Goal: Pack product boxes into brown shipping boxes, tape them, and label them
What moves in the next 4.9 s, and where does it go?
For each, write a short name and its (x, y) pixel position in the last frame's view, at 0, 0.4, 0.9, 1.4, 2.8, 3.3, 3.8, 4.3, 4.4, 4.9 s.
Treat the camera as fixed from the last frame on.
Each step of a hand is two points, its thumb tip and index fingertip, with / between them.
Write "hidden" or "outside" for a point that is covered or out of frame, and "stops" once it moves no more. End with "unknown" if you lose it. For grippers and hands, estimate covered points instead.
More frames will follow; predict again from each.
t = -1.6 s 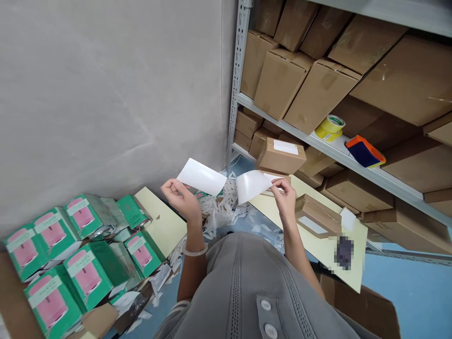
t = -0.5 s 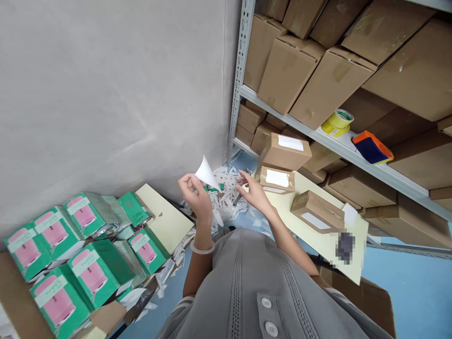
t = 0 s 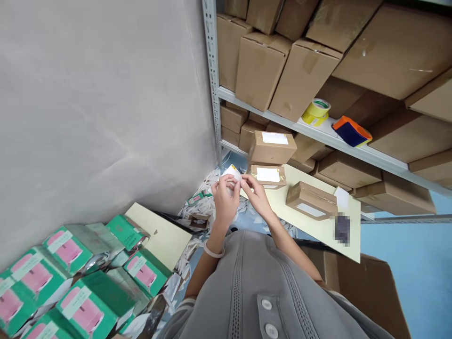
white shipping label: (231, 174) (272, 178) (319, 184) (344, 192) (324, 195) (325, 195) (327, 195) (325, 196) (325, 196) (329, 197)
small brown shipping box: (311, 202) (311, 202) (311, 202) (311, 202) (311, 202) (311, 202) (316, 198) (315, 199) (315, 198) (321, 200)
left hand: (238, 183)/(234, 179) (273, 191)/(271, 181) (293, 185)/(286, 188) (319, 188)/(315, 189) (308, 192)/(306, 194) (310, 192)/(304, 190) (310, 195)/(309, 189) stops
right hand: (241, 182)/(237, 180) (281, 181)/(279, 182) (328, 190)/(321, 193) (349, 197)/(346, 201) (327, 199)/(325, 202) (327, 200)/(332, 201) (330, 205)/(329, 197) (327, 207)/(328, 197) (327, 207)/(328, 197) (334, 206)/(335, 196)

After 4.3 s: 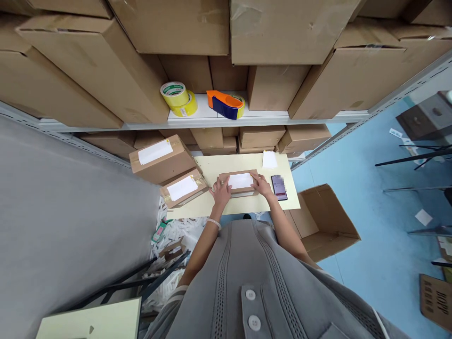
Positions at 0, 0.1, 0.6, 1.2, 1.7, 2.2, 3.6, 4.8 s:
white shipping label: (241, 181) (241, 180) (241, 182) (172, 172) (165, 177) stops
small brown shipping box: (239, 184) (239, 183) (240, 186) (173, 179) (167, 182) stops
left hand: (230, 186)/(228, 178) (230, 186)/(228, 178) (229, 189)/(227, 178) (157, 189)/(151, 175) (152, 193)/(148, 181) (151, 193)/(148, 182) outside outside
right hand: (253, 185)/(251, 174) (253, 185)/(251, 174) (253, 184)/(252, 173) (192, 171)/(187, 156) (183, 176)/(180, 163) (183, 176)/(180, 164) outside outside

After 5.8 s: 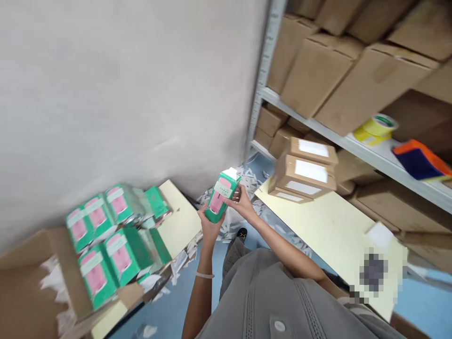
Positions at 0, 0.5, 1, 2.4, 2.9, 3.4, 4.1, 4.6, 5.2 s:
green and pink product box: (221, 196) (333, 221) (338, 245) (338, 232) (337, 230) (339, 232) (350, 238) hidden hidden
pale blue thermos bottle: hidden hidden hidden (340, 230) (338, 227) (357, 230) outside (423, 255) (413, 242)
left hand: (224, 214)/(208, 206) (323, 233)/(322, 212) (346, 244)/(352, 236) (335, 240)/(340, 220) (336, 242)/(343, 221) (342, 241)/(342, 224) (352, 240)/(351, 213) (412, 269)/(414, 241) (415, 231)/(413, 244)
right hand: (223, 201)/(233, 186) (341, 222)/(340, 225) (337, 244)/(332, 241) (336, 237)/(343, 229) (334, 237)/(338, 227) (350, 236)/(360, 227) outside outside outside/(439, 244)

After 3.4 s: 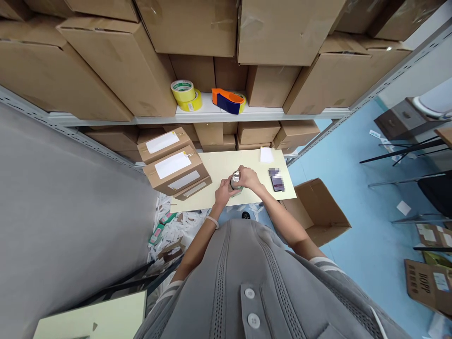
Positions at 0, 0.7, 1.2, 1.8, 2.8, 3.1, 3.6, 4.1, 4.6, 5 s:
pale blue thermos bottle: (236, 177) (264, 169) (251, 172) (237, 173) (233, 182) (245, 166) (232, 169) (225, 173) (227, 175) (232, 178)
left hand: (239, 190)/(233, 178) (239, 185)/(227, 168) (255, 184)/(247, 164) (227, 169)/(243, 170) (242, 184)/(248, 193) (235, 179)/(241, 185) (228, 170)/(215, 151) (212, 172)/(205, 170) (201, 171)/(206, 178) (215, 176)/(212, 168)
right hand: (235, 186)/(236, 173) (277, 158)/(282, 151) (252, 155)/(260, 149) (252, 169)/(248, 161) (252, 162)/(239, 163) (246, 168)/(236, 174) (248, 169)/(240, 172) (253, 164)/(239, 173) (242, 179)/(244, 158) (251, 172)/(250, 171)

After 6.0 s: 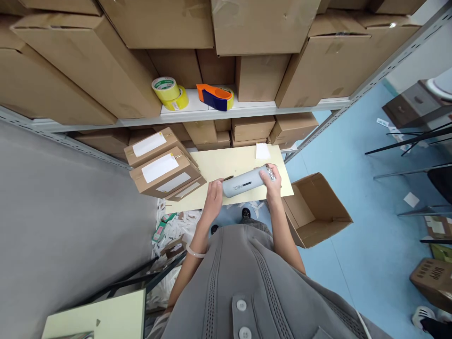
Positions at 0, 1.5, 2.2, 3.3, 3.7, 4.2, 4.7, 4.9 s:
green and pink product box: (226, 180) (225, 188) (231, 187) (235, 188) (234, 186) (233, 186) (231, 184) (229, 182)
pale blue thermos bottle: (247, 181) (224, 175) (227, 180) (230, 183) (230, 182) hidden hidden hidden
left hand: (219, 182)/(224, 182) (219, 187)/(220, 182) (219, 189)/(221, 182) (221, 187)/(222, 183) (223, 186)/(224, 181) (229, 184)/(221, 182) stops
right hand: (260, 172)/(264, 169) (221, 177)/(229, 164) (220, 184)/(227, 173) (230, 187)/(230, 175) (230, 186)/(231, 175) (236, 180)/(234, 179) (232, 179)/(229, 180) (231, 176)/(228, 179)

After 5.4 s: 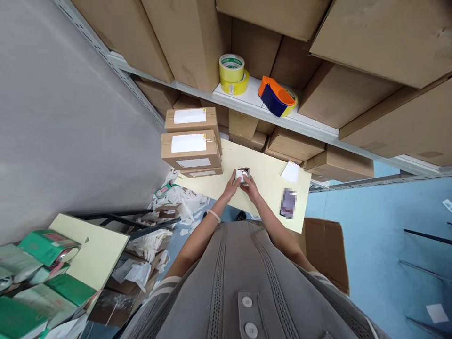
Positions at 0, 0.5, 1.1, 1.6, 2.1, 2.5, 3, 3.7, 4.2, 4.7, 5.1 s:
left hand: (241, 176)/(235, 171) (240, 170)/(234, 165) (237, 173)/(228, 167) (114, 210)/(115, 198) (29, 291)/(34, 273) outside outside unknown

